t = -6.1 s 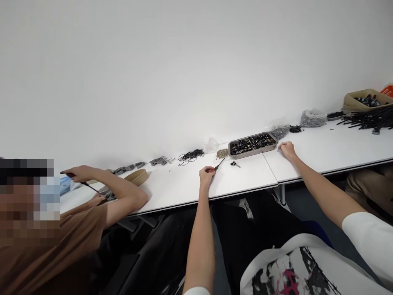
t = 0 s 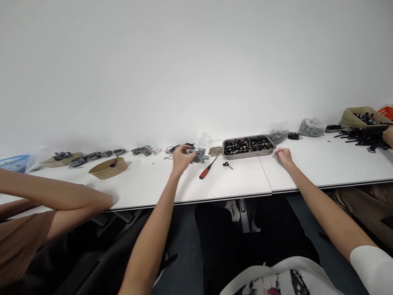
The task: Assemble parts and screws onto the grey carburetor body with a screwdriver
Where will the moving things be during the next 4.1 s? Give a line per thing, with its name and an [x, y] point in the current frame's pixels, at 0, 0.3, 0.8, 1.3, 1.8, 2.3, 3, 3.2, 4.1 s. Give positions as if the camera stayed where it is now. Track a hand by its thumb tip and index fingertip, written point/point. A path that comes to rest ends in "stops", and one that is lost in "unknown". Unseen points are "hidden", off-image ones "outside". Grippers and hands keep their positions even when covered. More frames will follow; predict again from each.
grey carburetor body: [199, 156] [251, 171] [249, 174] stops
small black plunger part with metal stem: [227, 165] [227, 165] [228, 166] [225, 164] [231, 172] [233, 172] [230, 175] [231, 175] [241, 176]
left hand: [195, 152]/[192, 148] [246, 167]/[244, 160] [231, 161]/[232, 160] [226, 163]/[225, 166] [234, 170]/[231, 173] [236, 170]/[233, 173] [231, 173]/[229, 175] [231, 174]/[230, 176] [241, 173]/[240, 176]

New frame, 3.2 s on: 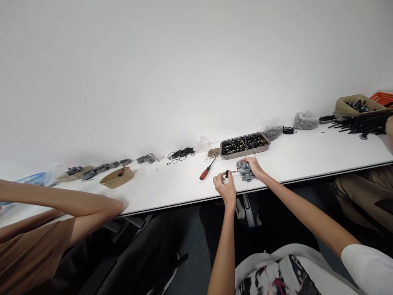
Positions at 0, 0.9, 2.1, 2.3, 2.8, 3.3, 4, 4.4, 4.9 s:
small black plunger part with metal stem: [228, 173] [238, 173] stops
left hand: [228, 171]/[228, 174] [237, 170]/[237, 173] [240, 173]/[238, 171] [238, 173]/[236, 172] [240, 172]/[238, 172] [238, 172]/[236, 172] [239, 172]/[237, 172] [239, 174]/[238, 171] [209, 172]/[206, 169]

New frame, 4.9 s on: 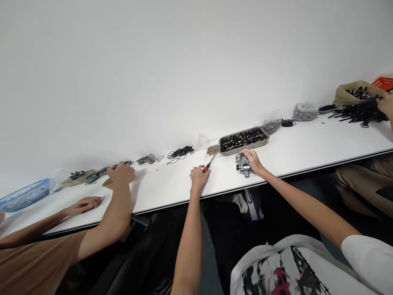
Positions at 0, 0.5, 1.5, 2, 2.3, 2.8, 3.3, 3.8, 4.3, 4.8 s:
red-handled screwdriver: [208, 166] [198, 164] [197, 166] [192, 164] [192, 168] [192, 168] [192, 169] [192, 170] [187, 166] [176, 164]
left hand: [208, 169]/[206, 166] [198, 165]/[198, 165] [197, 163]/[196, 166] [188, 164]/[188, 168] [187, 168]/[183, 173] [187, 167]/[183, 173] [187, 168]/[183, 174] [188, 168]/[184, 174] [185, 160]/[181, 167] [162, 155]/[169, 162]
right hand: [243, 151]/[239, 156] [243, 151]/[240, 155] [243, 152]/[240, 154] [216, 172]/[211, 172] [214, 166]/[214, 160] [211, 162]/[211, 159] [212, 161]/[211, 161] [213, 162]/[212, 162] [210, 165]/[210, 165] [207, 164]/[208, 161]

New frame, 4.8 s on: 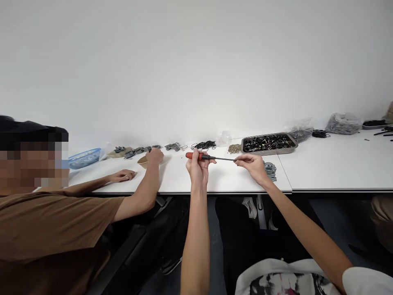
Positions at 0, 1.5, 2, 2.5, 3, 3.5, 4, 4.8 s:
red-handled screwdriver: [208, 157] [240, 147] [250, 146] [250, 149] [253, 152] [255, 153] [266, 151] [270, 146]
small brass screw: [235, 161] [262, 160] hidden hidden hidden hidden hidden hidden
left hand: [197, 147]/[200, 154] [242, 132]/[238, 143] [249, 131]/[246, 142] [252, 135]/[246, 143] [259, 139]/[251, 147] [262, 141]/[254, 150] [273, 148]/[273, 138] [277, 137]/[280, 131]
right hand: [234, 163]/[235, 160] [260, 162]/[262, 160] [270, 170]/[270, 159] [267, 175]/[269, 173] [267, 177]/[269, 177] [268, 176]/[270, 176] [268, 175]/[270, 175] [270, 172]/[271, 169]

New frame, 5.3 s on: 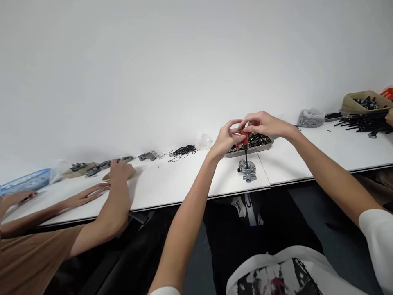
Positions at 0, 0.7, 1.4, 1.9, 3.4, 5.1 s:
red-handled screwdriver: [245, 145] [244, 147] [244, 146] [244, 145] [247, 147] [217, 150]
grey carburetor body: [247, 170] [247, 170] [247, 170] [247, 170] [247, 170] [263, 163]
left hand: [248, 137]/[246, 123] [250, 138]/[246, 127] [247, 139]/[245, 128] [250, 139]/[247, 128] [252, 137]/[248, 123] [212, 141]/[208, 141]
right hand: [241, 130]/[242, 132] [234, 131]/[246, 132] [238, 133]/[239, 134] [239, 134]/[241, 135] [238, 131]/[247, 132] [263, 168]/[261, 162]

